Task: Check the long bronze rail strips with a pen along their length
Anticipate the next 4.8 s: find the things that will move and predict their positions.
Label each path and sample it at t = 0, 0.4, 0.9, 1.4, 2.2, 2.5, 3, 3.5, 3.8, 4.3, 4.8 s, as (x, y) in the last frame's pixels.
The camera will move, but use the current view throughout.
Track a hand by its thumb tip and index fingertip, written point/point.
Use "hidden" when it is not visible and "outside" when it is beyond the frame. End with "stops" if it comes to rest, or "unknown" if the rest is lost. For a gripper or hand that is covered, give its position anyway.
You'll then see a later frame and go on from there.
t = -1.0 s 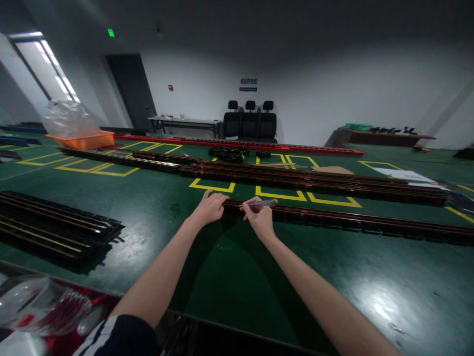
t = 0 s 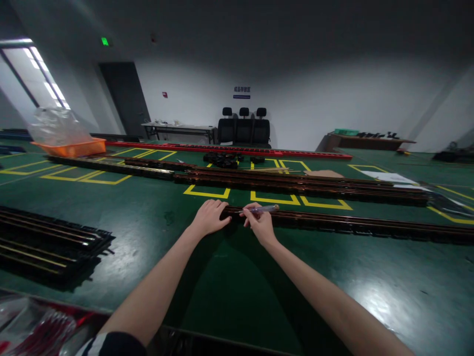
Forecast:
gray marker pen: (263, 210) (268, 209) (271, 211) stops
right hand: (242, 208)/(243, 212) (248, 209)/(248, 213) (252, 209)/(252, 214) stops

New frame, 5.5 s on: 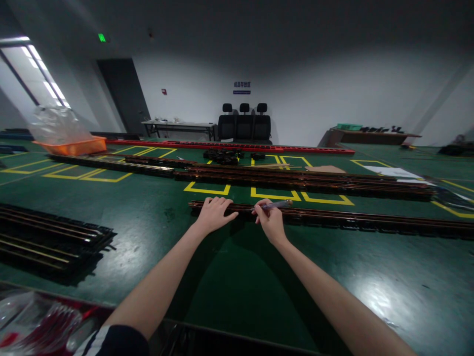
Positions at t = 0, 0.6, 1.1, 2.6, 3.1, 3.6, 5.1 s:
long bronze rail strip bundle: (350, 220) (349, 220) (347, 218) (342, 217) (341, 218) stops
left hand: (237, 212)/(232, 204) (236, 211)/(232, 204) (234, 208)/(231, 201) (225, 205)/(229, 200) (225, 205)/(231, 199) (225, 205)/(232, 199) (230, 207)/(229, 200)

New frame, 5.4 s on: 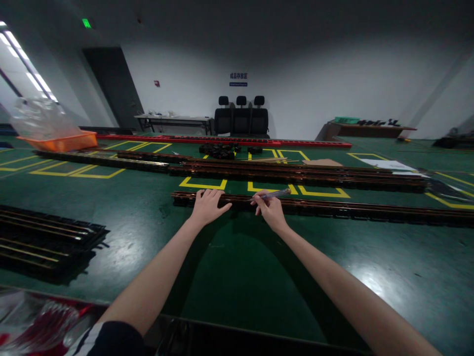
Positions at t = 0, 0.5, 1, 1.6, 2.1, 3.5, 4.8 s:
long bronze rail strip bundle: (334, 210) (334, 210) (334, 210) (332, 209) (326, 209) (322, 209) (320, 209)
left hand: (230, 203)/(224, 195) (232, 202)/(224, 195) (231, 202)/(225, 195) (229, 201)/(229, 195) (224, 201)/(229, 194) (220, 200)/(228, 194) (233, 202)/(227, 195)

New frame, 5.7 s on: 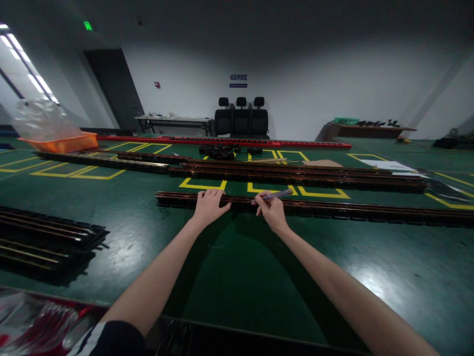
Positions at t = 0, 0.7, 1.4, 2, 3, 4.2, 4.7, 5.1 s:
long bronze rail strip bundle: (318, 209) (313, 208) (309, 208) hidden (306, 208) (304, 207) stops
left hand: (230, 202)/(225, 196) (223, 200)/(227, 193) (220, 200)/(227, 193) unknown

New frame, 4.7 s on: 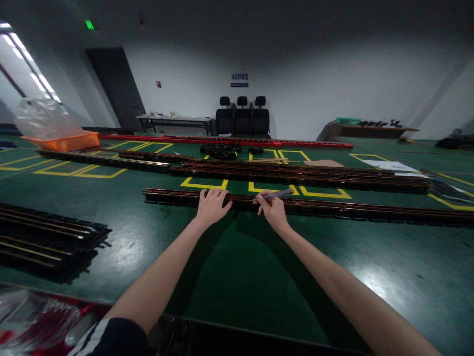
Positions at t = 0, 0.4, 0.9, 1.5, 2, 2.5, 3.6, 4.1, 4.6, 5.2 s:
long bronze rail strip bundle: (307, 208) (303, 207) (299, 207) (297, 206) (296, 207) (296, 206) (290, 206) (292, 207) (287, 206) (283, 206)
left hand: (231, 201)/(228, 194) (227, 200)/(229, 193) (223, 199)/(229, 193) (221, 199)/(227, 193) (221, 200)/(227, 194) (220, 200)/(227, 193) (231, 202)/(227, 195) (230, 201)/(230, 194) (225, 200)/(229, 194) (221, 200)/(229, 193)

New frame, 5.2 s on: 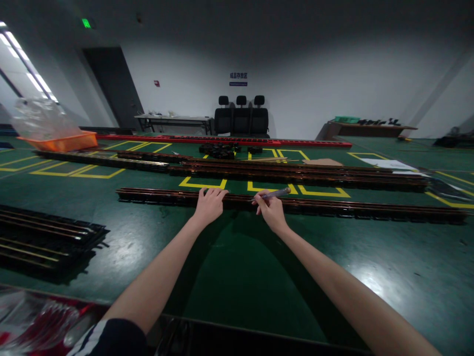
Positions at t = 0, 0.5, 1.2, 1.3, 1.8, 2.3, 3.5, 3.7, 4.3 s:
long bronze rail strip bundle: (282, 205) (282, 205) (282, 205) (282, 205) (282, 205) (282, 205) (278, 205) (276, 205) (271, 204)

